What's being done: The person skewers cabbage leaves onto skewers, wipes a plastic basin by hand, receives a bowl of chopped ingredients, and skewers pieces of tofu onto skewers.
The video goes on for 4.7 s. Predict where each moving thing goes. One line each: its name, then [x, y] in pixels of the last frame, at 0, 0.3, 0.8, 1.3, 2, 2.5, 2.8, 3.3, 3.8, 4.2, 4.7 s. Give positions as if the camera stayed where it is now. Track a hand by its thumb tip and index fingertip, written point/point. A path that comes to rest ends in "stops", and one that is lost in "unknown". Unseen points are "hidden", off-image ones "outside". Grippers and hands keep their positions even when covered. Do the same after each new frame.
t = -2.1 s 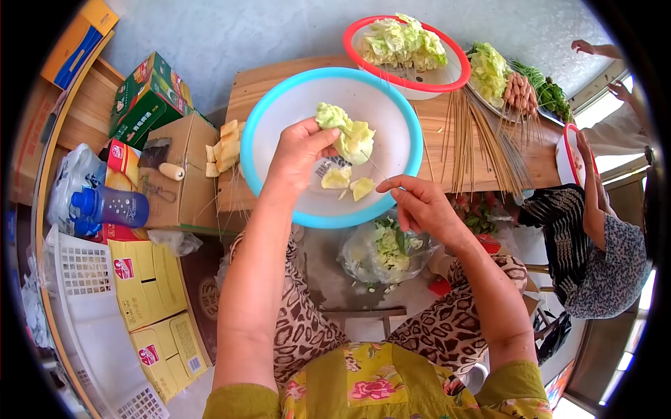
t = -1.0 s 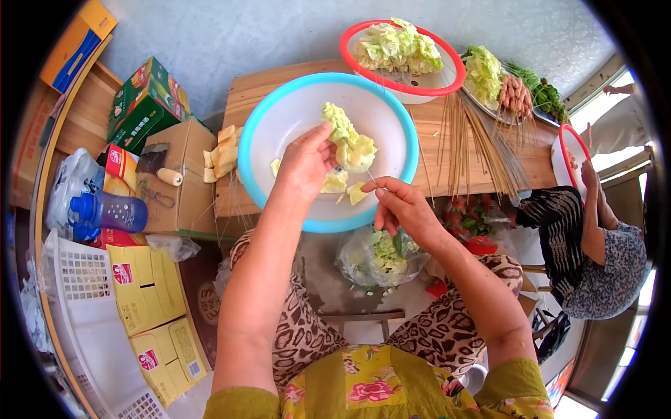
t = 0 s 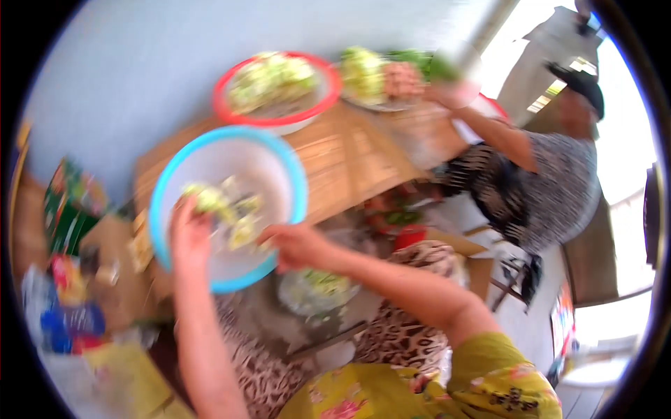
skewer of cabbage leaves: [217, 203] [217, 206] [226, 208] [234, 204] [253, 197] [267, 191] [268, 188] [270, 186] [272, 183] [282, 167] [283, 160]
left hand: [190, 198]/[190, 193] [186, 198]/[193, 193] [196, 200]/[201, 194] [218, 199]/[208, 185] [189, 197]/[192, 189] [200, 243]/[203, 238] [201, 243]/[198, 238] [192, 241]/[189, 236] [208, 238]/[199, 231] [217, 217]/[217, 213] [222, 235]/[220, 226]
right hand: [275, 243]/[262, 246] [272, 240]/[262, 245] [270, 240]/[260, 249] [278, 239]/[266, 240] [283, 222]/[272, 229] [297, 219]/[285, 225] [300, 218]/[287, 226] [303, 216]/[290, 224] [304, 211]/[291, 218] [306, 201]/[293, 206] [309, 195]/[295, 201]

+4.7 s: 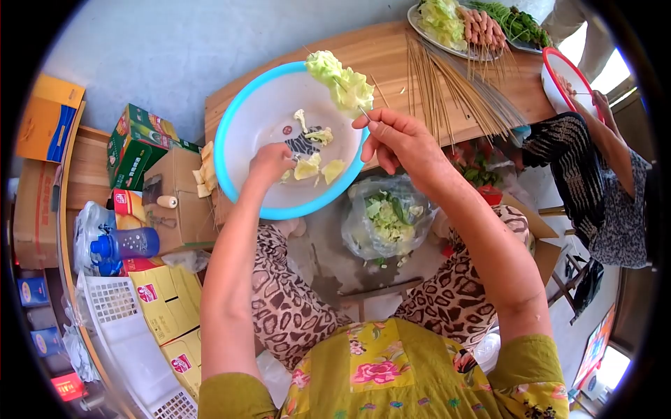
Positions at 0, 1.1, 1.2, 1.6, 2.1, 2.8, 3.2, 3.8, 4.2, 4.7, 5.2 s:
skewer of cabbage leaves: [344, 85] [345, 90] [343, 94] [332, 107] [314, 119] [302, 140] [301, 138] [298, 138] stops
pale cabbage piece: [307, 167] [298, 131] [297, 129] [262, 102] [250, 108] [249, 110] [248, 105] [262, 107] stops
left hand: [287, 164]/[286, 155] [292, 131]/[295, 121] [287, 127]/[290, 119] [247, 105]/[254, 100] [245, 115]/[242, 102] [237, 110]/[244, 104] [242, 109]/[247, 101] [255, 111]/[259, 106] [258, 113]/[262, 106] [255, 112]/[257, 107] [252, 110]/[260, 109]
right hand: [372, 123]/[357, 129] [373, 127]/[357, 132] [371, 130]/[356, 136] [360, 139]/[346, 145] [345, 150]/[333, 156] [340, 166]/[329, 174] [338, 167]/[327, 175] [332, 169]/[320, 174] [329, 167]/[318, 170] [324, 174]/[314, 179] [324, 168]/[313, 173]

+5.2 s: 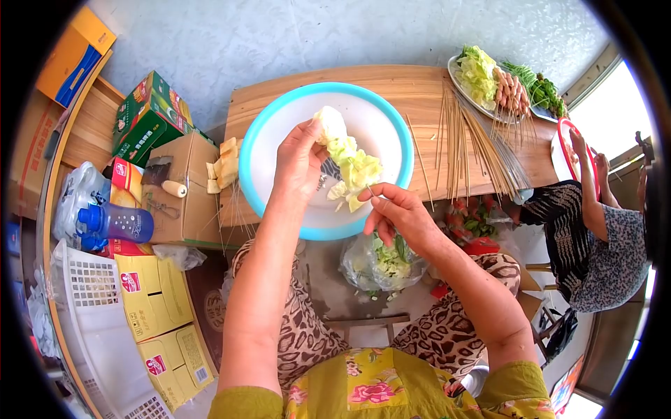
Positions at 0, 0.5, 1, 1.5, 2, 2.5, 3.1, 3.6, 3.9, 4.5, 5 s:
skewer of cabbage leaves: [353, 161] [354, 165] [330, 151] [314, 145] [331, 124] [374, 110] [491, 120] [532, 195] [516, 176] [486, 125] [491, 75]
pale cabbage piece: [329, 125] [334, 128] [300, 120] [294, 117] [325, 84] [380, 73] [531, 96] [553, 168] [522, 146] [489, 94] hidden
left hand: [317, 122]/[321, 122] [322, 125]/[326, 127] [289, 118]/[289, 112] [285, 120]/[286, 112] [283, 116]/[292, 114] [296, 123]/[303, 120] [314, 132]/[320, 129] [314, 139]/[319, 135] [306, 165]/[309, 161] [348, 196]/[348, 184] [357, 204]/[358, 188]
right hand: [376, 199]/[363, 202] [373, 196]/[361, 201] [379, 208]/[372, 203] [382, 203]/[380, 197] [393, 194]/[391, 191] [410, 193]/[407, 186] [512, 244]/[511, 236] [525, 287]/[525, 282] [519, 259]/[518, 255] [511, 198]/[511, 193] [499, 112]/[499, 111]

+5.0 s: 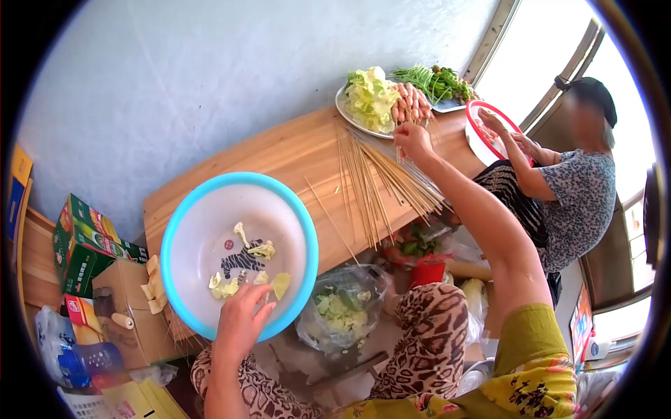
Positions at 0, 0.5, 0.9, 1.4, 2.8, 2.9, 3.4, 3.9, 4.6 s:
white basin with blue rim: [240, 257] [240, 257] [240, 260] [240, 259] [244, 248] [246, 260] [287, 313] [304, 326] [304, 331]
handful of cabbage scraps: [258, 277] [258, 277] [258, 277] [256, 280] [270, 306] [271, 327] [306, 357] [306, 376] [316, 385]
left hand: [271, 307]/[267, 291] [253, 306]/[247, 289] [172, 285]/[162, 273] [157, 298]/[156, 286] [192, 309]/[178, 294] [197, 334]/[177, 315] [252, 400]/[231, 386] [268, 405]/[244, 390] [260, 399]/[241, 384]
right hand: [395, 138]/[394, 136] [395, 123]/[392, 94] [312, 180]/[299, 167] [265, 246]/[263, 236] [313, 286]/[303, 269] [312, 299]/[309, 275] [307, 363]/[311, 328] [307, 387]/[298, 367] [322, 397]/[305, 382]

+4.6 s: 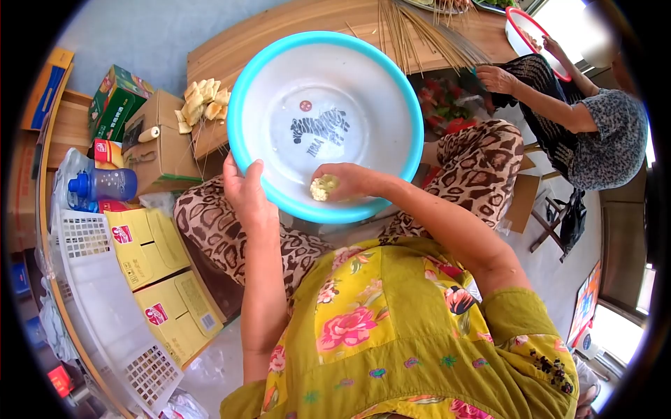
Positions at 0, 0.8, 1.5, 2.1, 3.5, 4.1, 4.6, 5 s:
white basin with blue rim: [325, 127] [321, 139] [235, 125] [215, 116] [300, 28] [282, 28] outside outside
handful of cabbage scraps: [325, 188] [334, 199] [379, 98] hidden hidden hidden hidden hidden
left hand: [259, 159]/[246, 143] [244, 166]/[235, 154] [176, 180]/[160, 167] [165, 186]/[147, 175] [197, 175]/[155, 147] [175, 179]/[129, 154] [198, 164]/[131, 139] [180, 151]/[162, 132]
right hand: [329, 201]/[314, 183] [343, 221]/[317, 198] [381, 103]/[377, 90] [385, 115]/[384, 112] [297, 121]/[271, 120] [317, 15]/outside [365, 61]/[341, 47] [357, 80]/[334, 67]

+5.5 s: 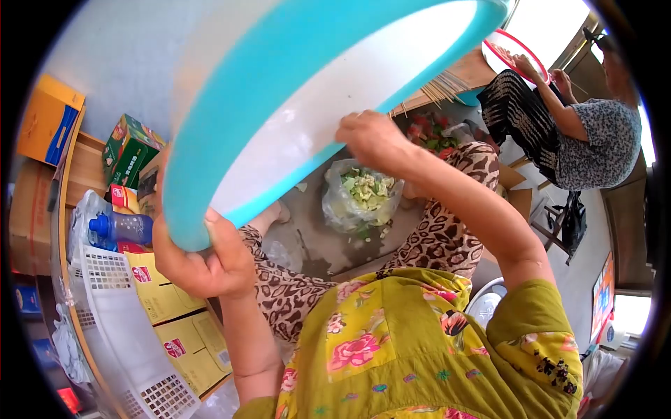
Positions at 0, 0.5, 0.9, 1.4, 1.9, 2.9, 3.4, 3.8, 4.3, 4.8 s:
white basin with blue rim: [309, 94] [279, 93] [263, 90] [268, 91] [269, 94] [275, 116] [268, 101] stops
left hand: [205, 208]/[159, 197] [177, 232]/[138, 233] [165, 251]/[128, 259] [163, 242]/[125, 246] [163, 243]/[125, 232] [243, 163]/[239, 160] [255, 177]/[254, 172] [182, 172]/[184, 167] [210, 172]/[212, 167] [236, 167]/[235, 163]
right hand: [355, 139]/[344, 138] [333, 118]/[315, 106] [317, 92]/[294, 77] [329, 142]/[301, 124] [331, 156]/[293, 145] [390, 141]/[378, 129] [385, 164]/[378, 156] [378, 172]/[372, 163] [369, 162]/[377, 162] [329, 173]/[333, 170]

